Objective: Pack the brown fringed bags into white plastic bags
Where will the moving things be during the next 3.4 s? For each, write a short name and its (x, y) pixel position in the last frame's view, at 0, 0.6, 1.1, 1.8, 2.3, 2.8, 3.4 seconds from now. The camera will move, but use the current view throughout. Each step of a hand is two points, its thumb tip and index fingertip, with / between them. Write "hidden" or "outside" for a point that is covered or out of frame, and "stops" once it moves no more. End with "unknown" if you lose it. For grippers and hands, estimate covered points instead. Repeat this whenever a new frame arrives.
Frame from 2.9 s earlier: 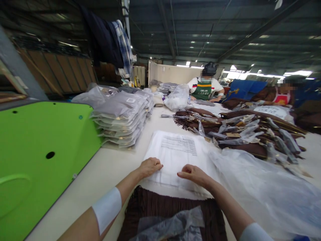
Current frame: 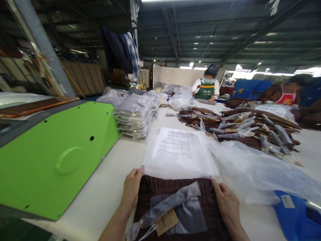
translucent white plastic bag: (178, 152) (175, 157) (177, 157) (181, 157) (179, 159) (177, 159) (174, 171)
brown fringed bag: (178, 209) (176, 217) (179, 217) (176, 211) (171, 214) (175, 217) (176, 222)
left hand: (145, 166)/(145, 175) (134, 190)/(137, 194) (136, 185)/(141, 185) (144, 176)/(149, 179) (136, 187)/(141, 192) (133, 193)/(137, 193) (130, 227)/(132, 232)
right hand: (213, 177)/(211, 189) (210, 184)/(208, 194) (213, 184)/(212, 197) (222, 195)/(221, 208) (219, 196)/(220, 209) (218, 198)/(217, 207) (216, 196)/(216, 208)

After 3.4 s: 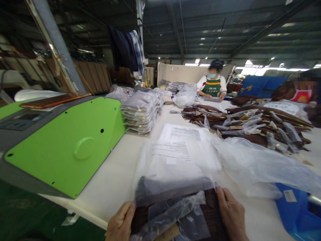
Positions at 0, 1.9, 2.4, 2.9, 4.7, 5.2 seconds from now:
translucent white plastic bag: (177, 163) hidden hidden (181, 170) (189, 168) (187, 169)
brown fringed bag: (178, 212) hidden hidden (180, 209) (186, 197) (185, 195)

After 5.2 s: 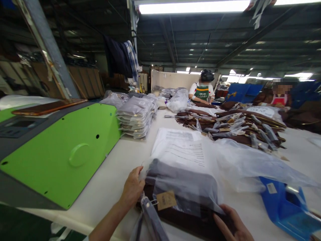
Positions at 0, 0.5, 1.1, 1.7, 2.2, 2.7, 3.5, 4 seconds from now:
translucent white plastic bag: (183, 170) (180, 170) (175, 171) (179, 168) (179, 171) stops
brown fringed bag: (182, 195) (181, 199) (176, 205) (176, 189) (177, 186) (177, 188) stops
left hand: (141, 179)/(144, 168) (142, 179)/(144, 181) (138, 198)/(136, 199) (148, 175)/(143, 176) (172, 223)/(185, 217) (227, 236)/(224, 213) outside outside

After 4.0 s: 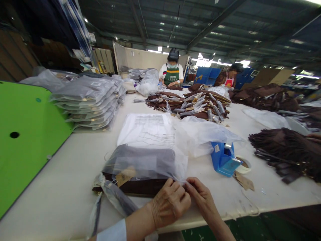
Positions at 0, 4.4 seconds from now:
right hand: (186, 184)/(184, 186) (139, 184)/(133, 177)

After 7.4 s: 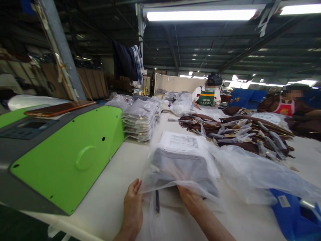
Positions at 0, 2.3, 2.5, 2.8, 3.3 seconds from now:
translucent white plastic bag: (180, 173) (176, 184) (177, 184) (176, 181) (177, 181)
left hand: (144, 188)/(140, 179) (155, 210)/(165, 198) (151, 205)/(159, 200) (163, 194)/(167, 190) (165, 190)/(172, 182)

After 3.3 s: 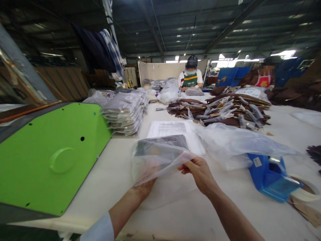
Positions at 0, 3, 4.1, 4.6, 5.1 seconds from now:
translucent white plastic bag: (163, 164) (165, 167) (159, 171) (162, 169) (162, 170)
brown fringed bag: (161, 153) (167, 157) hidden (165, 156) (164, 154)
left hand: (155, 175)/(161, 167) (171, 176)/(175, 163) (113, 197)/(121, 196) (148, 174)/(154, 172) (149, 179)/(156, 174)

